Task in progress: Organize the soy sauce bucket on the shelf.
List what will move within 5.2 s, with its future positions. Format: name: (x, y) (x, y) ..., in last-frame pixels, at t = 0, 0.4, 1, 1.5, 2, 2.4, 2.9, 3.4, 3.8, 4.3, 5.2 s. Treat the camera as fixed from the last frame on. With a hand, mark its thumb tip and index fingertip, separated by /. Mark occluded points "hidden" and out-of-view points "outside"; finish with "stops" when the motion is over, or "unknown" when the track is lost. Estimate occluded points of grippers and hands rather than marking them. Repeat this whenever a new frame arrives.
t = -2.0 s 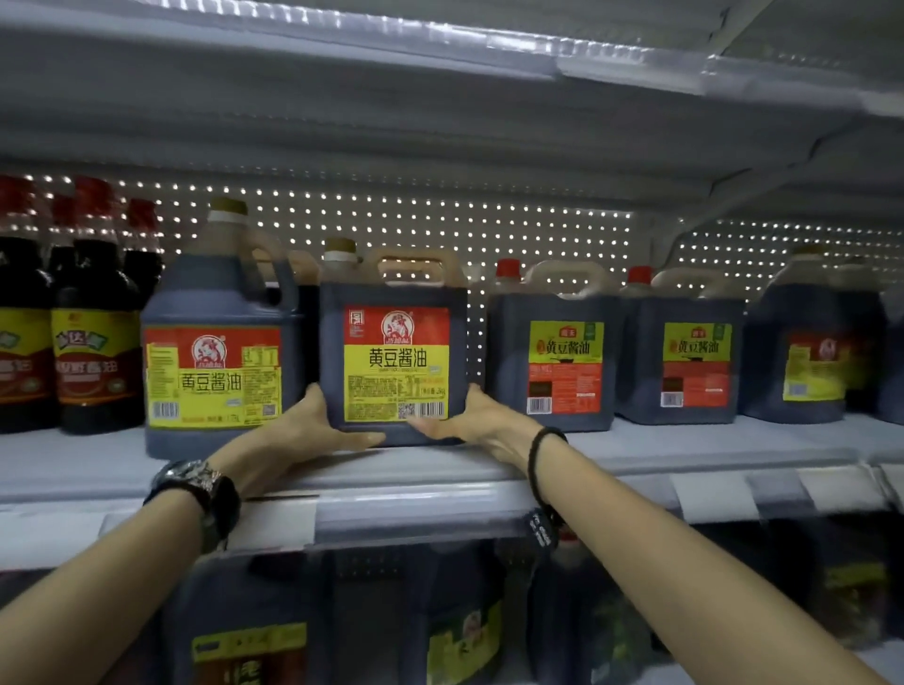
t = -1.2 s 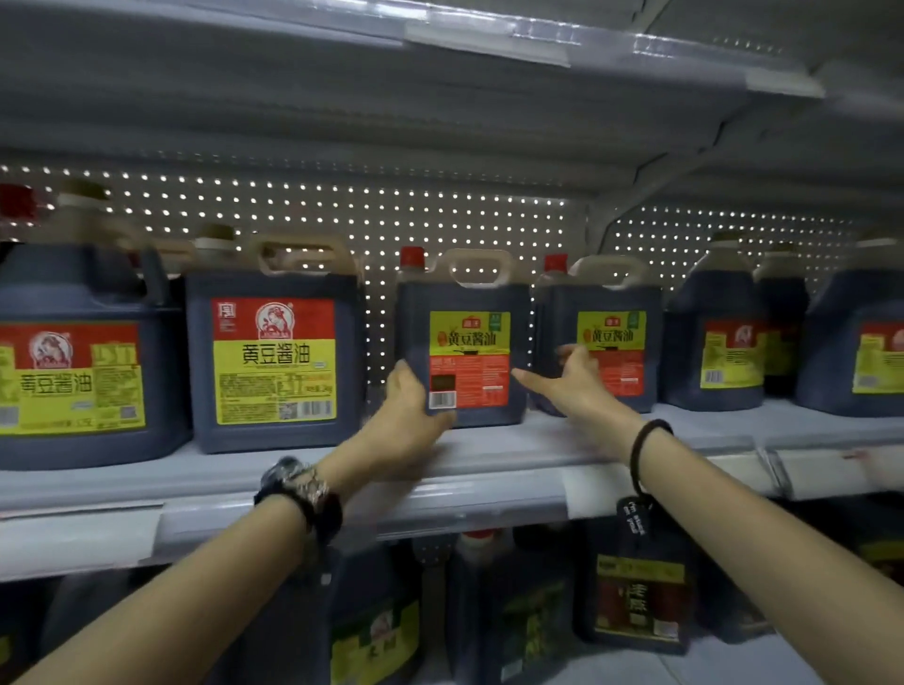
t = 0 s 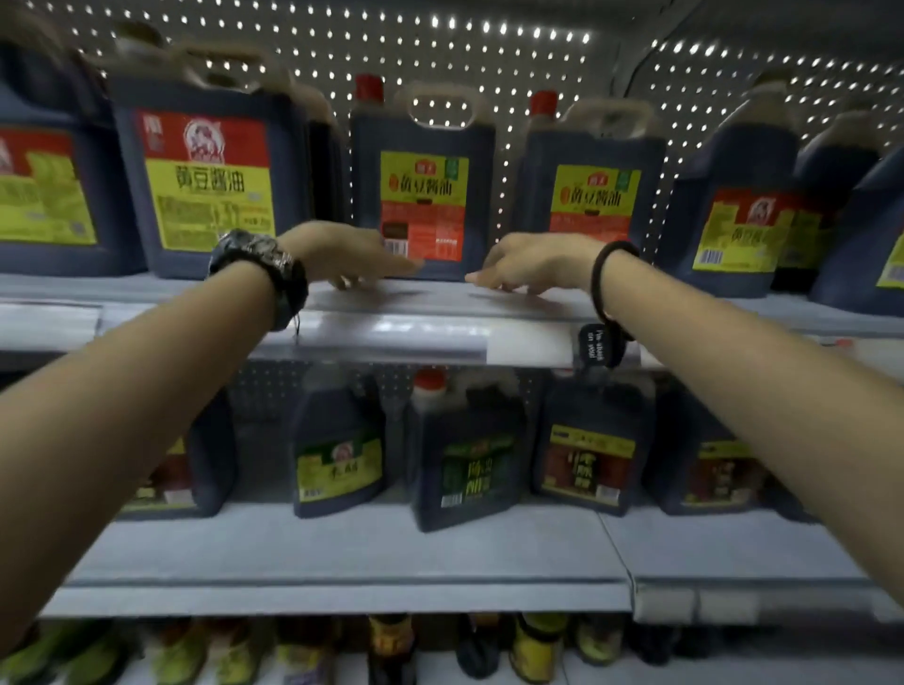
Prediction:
aged vinegar jug with red cap and maroon label: (169, 459) (169, 459) (169, 459) (169, 459) (169, 459) (169, 459) (169, 459) (149, 443) stops
left hand: (425, 260)/(390, 267) (446, 301)/(425, 265) (338, 493)/(315, 441) (307, 465)/(282, 416) (322, 461)/(298, 408) (309, 464)/(298, 404) (162, 436)/(156, 451) (69, 415)/(72, 406) outside outside outside
right hand: (464, 274)/(484, 274) (453, 306)/(449, 296) (399, 507)/(388, 488) (339, 446)/(363, 404) (315, 428)/(352, 381) (310, 425)/(377, 381) (207, 452)/(252, 407) (130, 449)/(219, 397) (25, 402)/(45, 356) (6, 361)/(42, 352) outside/(22, 349)

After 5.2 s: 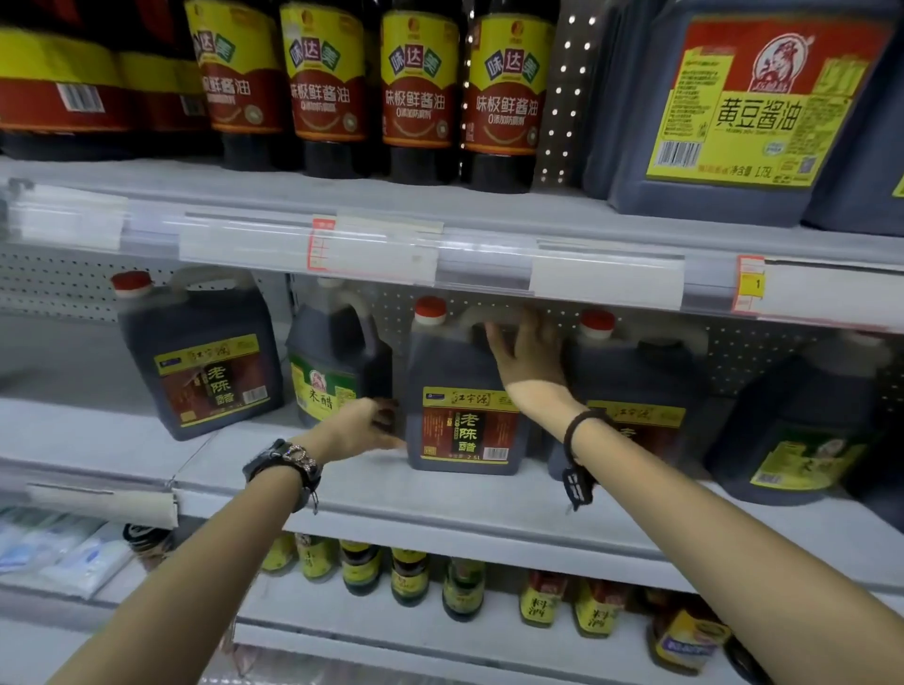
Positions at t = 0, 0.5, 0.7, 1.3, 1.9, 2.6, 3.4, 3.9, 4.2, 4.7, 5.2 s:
rice vinegar jug with green-yellow label: (336, 360) (333, 370) (342, 373) (341, 382) (322, 380) stops
aged vinegar jug with red cap and maroon label: (202, 353) (202, 353) (202, 353) (202, 353) (202, 353) (218, 362) (214, 363) (207, 365) stops
left hand: (404, 447)/(401, 420) (295, 370)/(291, 304) (304, 377)/(310, 303) (295, 386)/(315, 337) (261, 394)/(267, 347) (183, 388)/(160, 343) unknown
right hand: (490, 324)/(513, 302) (339, 339)/(382, 303) (324, 375)/(376, 335) (365, 352)/(373, 341) (329, 348)/(336, 303) (210, 312)/(233, 294) (184, 279)/(225, 268) unknown

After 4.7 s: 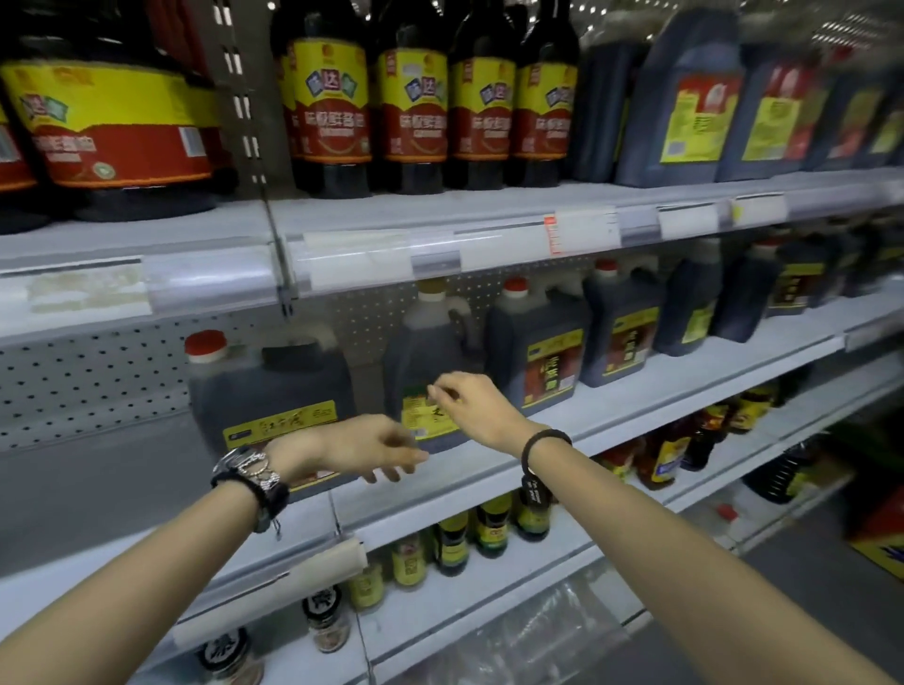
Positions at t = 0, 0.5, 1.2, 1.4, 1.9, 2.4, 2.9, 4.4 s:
aged vinegar jug with red cap and maroon label: (621, 322) (621, 322) (621, 322) (622, 323) (611, 326) (619, 326) (604, 334) (604, 334)
left hand: (429, 453)/(421, 465) (660, 397)/(627, 379) (653, 341)/(626, 342) (640, 318)/(627, 321) (617, 283)/(591, 293) (637, 285)/(613, 296) (719, 307)/(708, 336) (783, 278)/(744, 269)
right hand: (430, 389)/(435, 411) (743, 417)/(742, 433) (747, 331)/(736, 332) (707, 296)/(695, 294) (645, 269)/(641, 278) (662, 272)/(655, 276) (708, 245)/(699, 250) (772, 257)/(754, 259)

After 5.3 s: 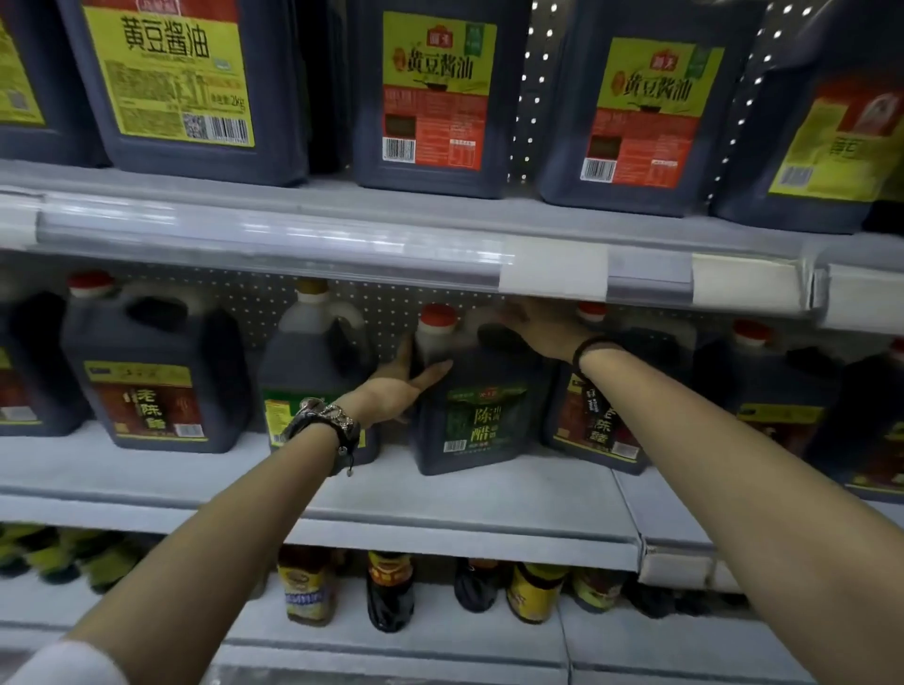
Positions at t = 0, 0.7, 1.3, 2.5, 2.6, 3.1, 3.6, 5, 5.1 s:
vinegar jug with red cap and dark green label: (477, 393) (478, 398) (455, 391) stops
aged vinegar jug with red cap and maroon label: (869, 424) (869, 424) (869, 424) (869, 424) (869, 424) (869, 424) (869, 424) (903, 431) outside
left hand: (450, 362)/(419, 325) (455, 360)/(414, 319) (606, 395)/(567, 338) (622, 324)/(603, 313) (622, 326)/(594, 311) (615, 333)/(595, 312) (748, 366)/(699, 341) outside/(861, 377) outside/(861, 374)
right hand: (495, 312)/(499, 300) (504, 326)/(510, 309) (690, 350)/(686, 339) (679, 335)/(670, 333) (679, 335)/(671, 340) (683, 332)/(674, 319) (750, 370)/(739, 361) outside outside

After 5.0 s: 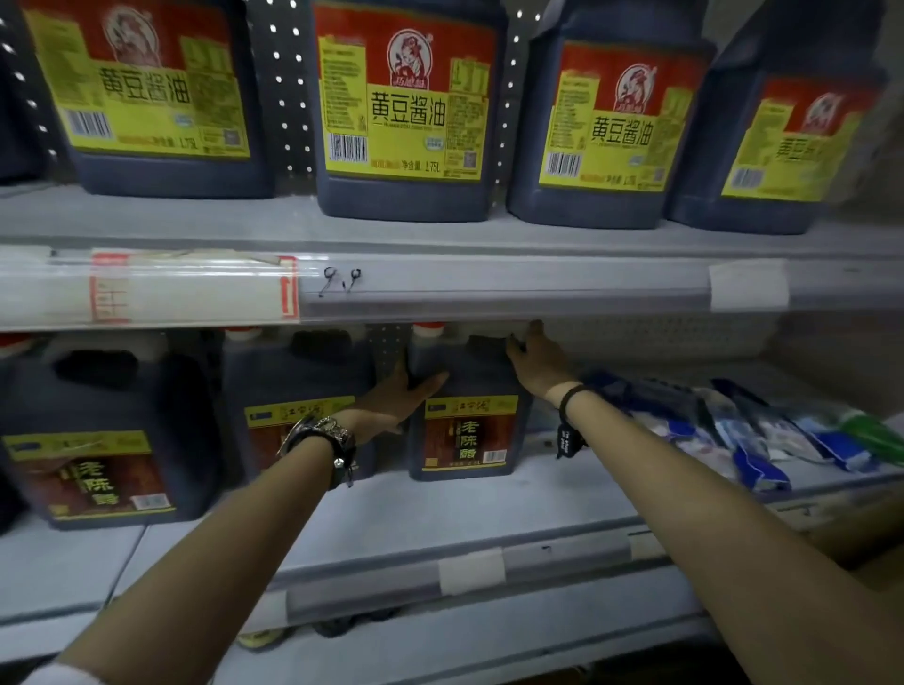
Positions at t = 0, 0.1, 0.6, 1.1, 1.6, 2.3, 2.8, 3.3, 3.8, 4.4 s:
aged vinegar jug with red cap and maroon label: (299, 407) (299, 407) (299, 407) (299, 407) (305, 408) (311, 412) (321, 415) (320, 417) (327, 421) (327, 421)
aged vinegar jug with red cap and maroon label: (469, 405) (469, 406) (497, 407) stops
left hand: (446, 372)/(426, 354) (445, 367)/(425, 351) (474, 373)/(459, 363) (454, 420)/(437, 427) (240, 384)/(225, 356) (259, 420)/(249, 337) (269, 427)/(272, 356) (259, 434)/(260, 403) (10, 435)/(4, 394) outside
right hand: (509, 335)/(526, 324) (510, 333)/(522, 328) (539, 342)/(552, 339) (508, 334)/(508, 342) (323, 335)/(328, 314) (337, 329)/(348, 315) (344, 328)/(349, 300) (330, 321)/(346, 298) (120, 359)/(130, 324) (119, 343)/(131, 336)

